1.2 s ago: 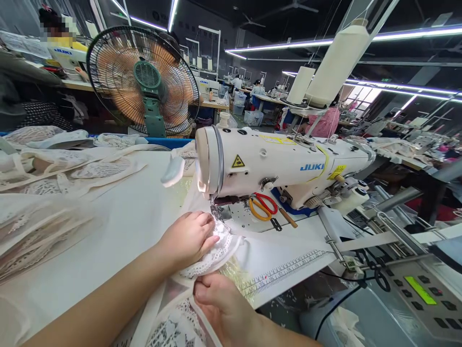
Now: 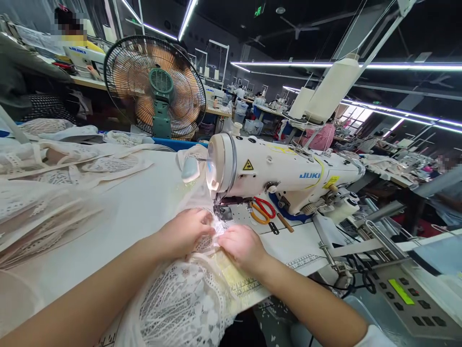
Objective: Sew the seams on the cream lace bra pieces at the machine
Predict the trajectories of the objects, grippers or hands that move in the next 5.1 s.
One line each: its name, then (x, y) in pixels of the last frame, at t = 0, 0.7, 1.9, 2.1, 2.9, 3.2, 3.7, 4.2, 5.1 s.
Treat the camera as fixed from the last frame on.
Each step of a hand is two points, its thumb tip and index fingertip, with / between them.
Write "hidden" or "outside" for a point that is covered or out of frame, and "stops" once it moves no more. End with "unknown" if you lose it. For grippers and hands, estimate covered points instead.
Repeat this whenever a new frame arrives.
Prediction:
cream lace bra piece: (189, 270) (191, 260) (189, 248) (184, 251) (193, 254) (193, 250) (196, 247) (198, 247) (199, 228)
right hand: (221, 245)/(218, 247) (217, 246)/(212, 241) (222, 248)/(217, 246) (225, 260)/(224, 265) (222, 256)/(221, 266) (222, 260)/(222, 268) (227, 251)/(230, 260) (229, 248)/(232, 258) (231, 251)/(222, 246)

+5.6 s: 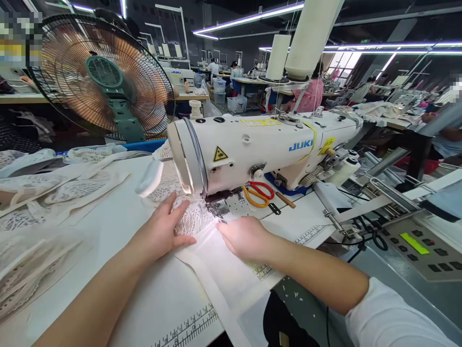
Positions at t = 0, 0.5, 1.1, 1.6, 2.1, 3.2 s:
cream lace bra piece: (189, 220) (189, 212) (184, 208) (182, 200) (176, 192) (171, 183)
left hand: (192, 235)/(187, 202) (186, 222)/(180, 199) (216, 263)/(203, 232) (209, 251)/(201, 223) (202, 235)/(195, 213) (213, 249)/(218, 239)
right hand: (233, 241)/(226, 239) (228, 239)/(225, 237) (243, 263)/(238, 262) (244, 258)/(236, 258) (241, 251)/(233, 253) (229, 242)/(222, 235)

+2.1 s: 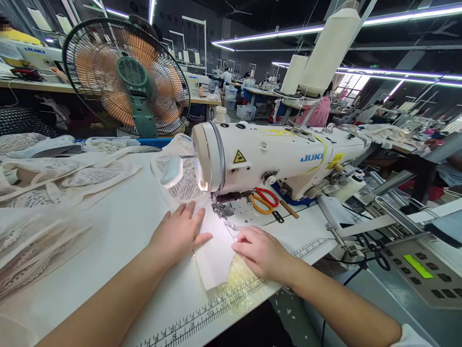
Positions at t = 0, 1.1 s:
left hand: (207, 233)/(201, 212) (217, 248)/(222, 239)
right hand: (243, 253)/(235, 255) (232, 243)/(225, 236)

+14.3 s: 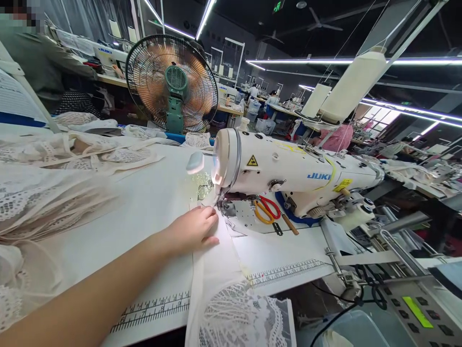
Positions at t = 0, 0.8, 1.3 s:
cream lace bra piece: (235, 313) (225, 297) (211, 283)
left hand: (216, 239)/(214, 227) (210, 222)/(207, 224) (226, 240)/(218, 247)

